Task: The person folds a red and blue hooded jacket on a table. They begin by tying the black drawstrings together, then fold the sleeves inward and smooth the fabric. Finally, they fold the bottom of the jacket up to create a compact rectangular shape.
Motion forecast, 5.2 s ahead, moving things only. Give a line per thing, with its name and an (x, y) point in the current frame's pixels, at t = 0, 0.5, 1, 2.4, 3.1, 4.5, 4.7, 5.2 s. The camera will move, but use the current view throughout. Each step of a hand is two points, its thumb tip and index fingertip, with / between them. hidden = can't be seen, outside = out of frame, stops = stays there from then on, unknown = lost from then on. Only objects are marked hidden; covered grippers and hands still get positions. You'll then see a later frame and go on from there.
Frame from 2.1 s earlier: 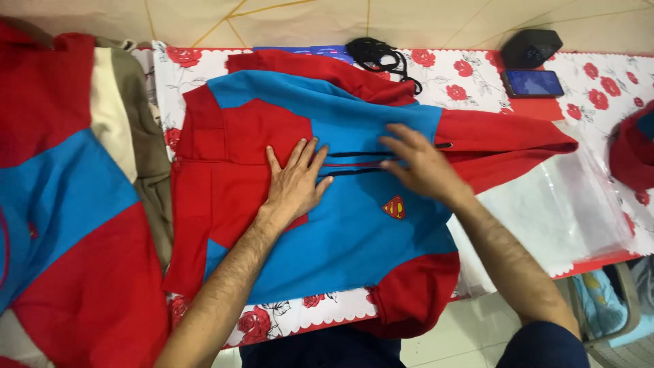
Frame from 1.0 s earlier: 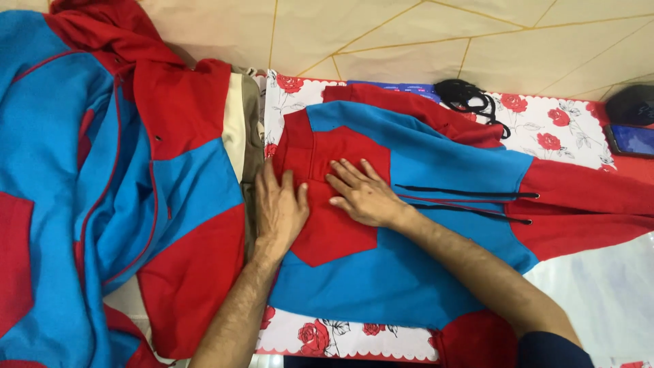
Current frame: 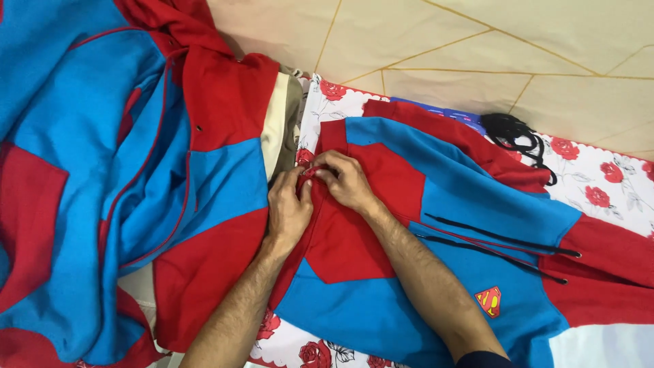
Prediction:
left hand: (307, 182)/(306, 167) (306, 185)/(306, 180) (308, 200)/(309, 196) (327, 197)/(332, 189) (307, 179)/(315, 169) (309, 177)/(306, 169) (316, 179)/(312, 172) (317, 182)/(312, 173)
right hand: (316, 171)/(313, 166) (319, 167)/(316, 160) (316, 188)/(310, 182) (370, 124)/(365, 123) (315, 181)/(315, 173) (320, 182)/(315, 173) (318, 183)/(314, 173) (320, 181)/(318, 169)

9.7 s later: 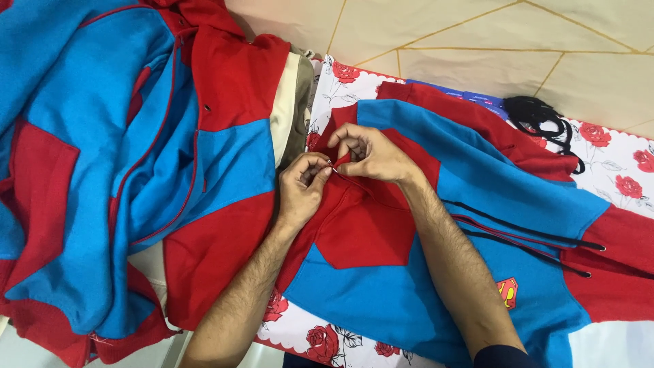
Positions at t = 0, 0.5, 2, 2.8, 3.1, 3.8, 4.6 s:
right hand: (338, 169)/(327, 146) (342, 167)/(329, 146) (345, 170)/(331, 147) (340, 164)/(333, 141) (340, 165)/(333, 142) (335, 163)/(329, 141) (334, 163)/(330, 160)

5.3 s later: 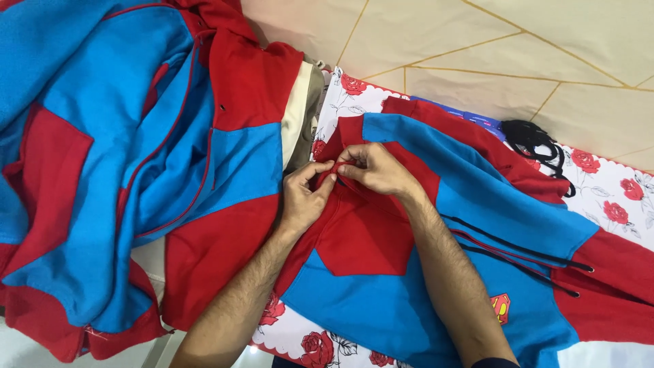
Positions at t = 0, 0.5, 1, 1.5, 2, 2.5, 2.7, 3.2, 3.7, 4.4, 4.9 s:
right hand: (338, 168)/(335, 171) (339, 170)/(336, 171) (336, 167)/(336, 171) (338, 166)/(338, 170) (343, 170)/(339, 170) (341, 174)/(339, 177) (343, 174)/(339, 177) (342, 175)/(338, 178) (339, 171)/(338, 175) (340, 168)/(338, 170) (341, 158)/(341, 149)

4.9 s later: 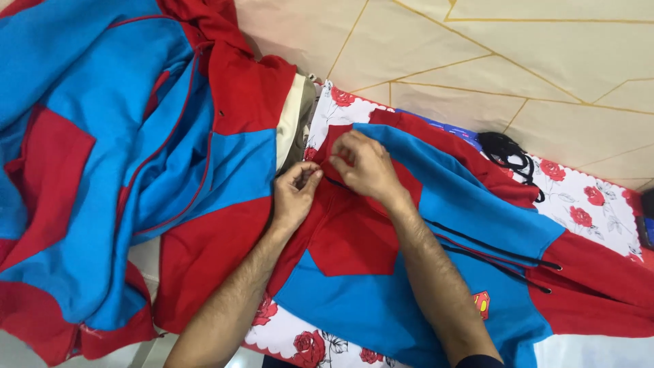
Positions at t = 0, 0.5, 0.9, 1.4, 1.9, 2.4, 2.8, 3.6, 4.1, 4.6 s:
left hand: (319, 171)/(319, 167) (316, 176)/(318, 163) (324, 167)/(324, 173) (321, 160)/(320, 168) (330, 163)/(326, 171) (323, 161)/(325, 168) (317, 159)/(321, 164) (317, 165)/(313, 164) (394, 203)/(394, 188) (408, 214)/(402, 190)
right hand: (334, 162)/(334, 153) (333, 180)/(328, 176) (333, 183)/(330, 169) (333, 180)/(330, 174) (332, 179)/(328, 178) (330, 177)/(329, 182) (350, 192)/(349, 196) (405, 220)/(399, 224) (424, 226)/(421, 228) (436, 238)/(433, 243)

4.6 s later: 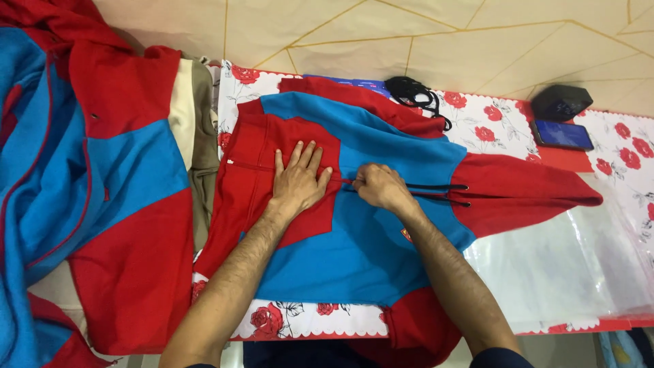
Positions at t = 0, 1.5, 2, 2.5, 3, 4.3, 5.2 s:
red and blue hooded jacket with Superman logo: (355, 191) (360, 189) (363, 187) (367, 185) stops
left hand: (330, 170)/(321, 151) (372, 184)/(372, 158) (374, 183)/(374, 159) (429, 186)/(433, 174) (458, 189)/(454, 187) (471, 192)/(471, 194) (466, 190)/(469, 192)
right hand: (360, 185)/(360, 191) (443, 193)/(441, 196) (456, 197)/(458, 199) (477, 205)/(475, 196) (471, 203)/(468, 203) (475, 193)/(468, 199) (474, 194)/(467, 200)

